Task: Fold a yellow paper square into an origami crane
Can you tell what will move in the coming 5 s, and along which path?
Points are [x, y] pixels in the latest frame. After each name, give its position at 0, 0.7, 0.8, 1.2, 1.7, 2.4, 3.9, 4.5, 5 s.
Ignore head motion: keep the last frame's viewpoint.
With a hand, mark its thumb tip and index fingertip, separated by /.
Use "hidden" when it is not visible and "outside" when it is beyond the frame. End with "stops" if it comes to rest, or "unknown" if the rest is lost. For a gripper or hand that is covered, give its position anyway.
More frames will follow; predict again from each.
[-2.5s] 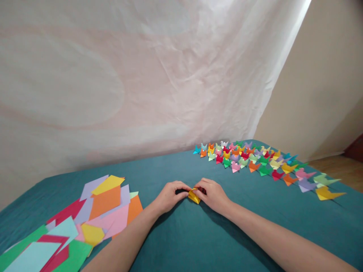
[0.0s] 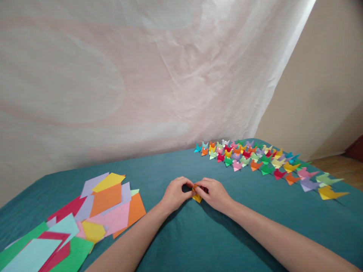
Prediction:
left hand: [194, 193]/[194, 189] [193, 192]/[194, 189] [193, 193]/[194, 188] [192, 193]/[195, 187] [196, 192]/[198, 186] [196, 191]/[198, 190] [192, 192]/[191, 194] stops

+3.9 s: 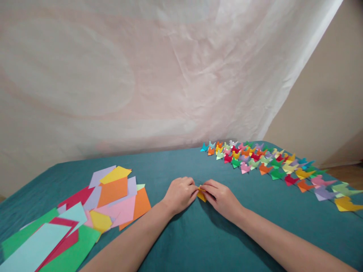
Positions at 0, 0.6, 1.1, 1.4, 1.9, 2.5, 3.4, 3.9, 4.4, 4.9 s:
right hand: [204, 192]/[198, 191] [204, 193]/[198, 192] [204, 193]/[199, 192] [203, 193]/[199, 193] [202, 199]/[198, 195] [211, 194]/[200, 194] [207, 196]/[199, 194] [210, 198]/[201, 198] [214, 206]/[200, 199] [225, 211]/[202, 207]

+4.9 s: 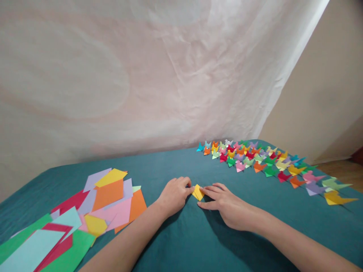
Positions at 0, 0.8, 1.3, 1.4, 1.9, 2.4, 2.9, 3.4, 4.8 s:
left hand: [189, 192]/[195, 191] [197, 200]/[201, 195] [193, 207]/[203, 203] [191, 207]/[204, 204] [195, 198]/[201, 196] [193, 197]/[200, 196] [201, 197]/[200, 183] [202, 200]/[202, 185] [199, 193]/[202, 192]
right hand: [220, 210]/[197, 207] [221, 210]/[198, 209] [222, 209]/[198, 209] [222, 206]/[199, 208] [211, 199]/[202, 204] [215, 202]/[201, 203] [206, 195]/[205, 190] [206, 195]/[206, 190] [210, 194]/[206, 195]

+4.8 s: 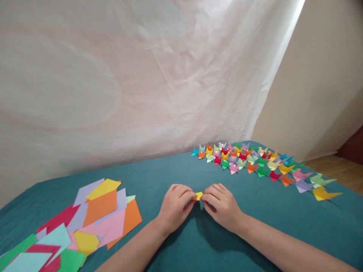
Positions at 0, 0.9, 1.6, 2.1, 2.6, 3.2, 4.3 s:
small folded yellow paper: [198, 196] [195, 197] [193, 197] [193, 196] [192, 197] stops
left hand: [194, 200]/[197, 198] [188, 196]/[193, 199] [189, 197]/[193, 197] [189, 201]/[195, 197] [192, 201]/[194, 196] [192, 203]/[193, 193] [192, 199]/[191, 192]
right hand: [205, 200]/[201, 201] [203, 198]/[197, 195] [206, 198]/[198, 198] [205, 199]/[197, 197] [205, 199]/[196, 195] [205, 200]/[196, 196] [197, 206]/[194, 201]

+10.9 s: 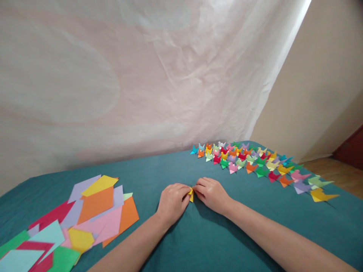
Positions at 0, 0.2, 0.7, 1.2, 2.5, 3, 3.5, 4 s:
right hand: [196, 190]/[194, 191] [200, 192]/[195, 193] [199, 196]/[194, 195] [200, 196]/[197, 196] [202, 194]/[193, 195] [201, 195]/[195, 199] [201, 202]/[195, 207] [203, 195]/[193, 198]

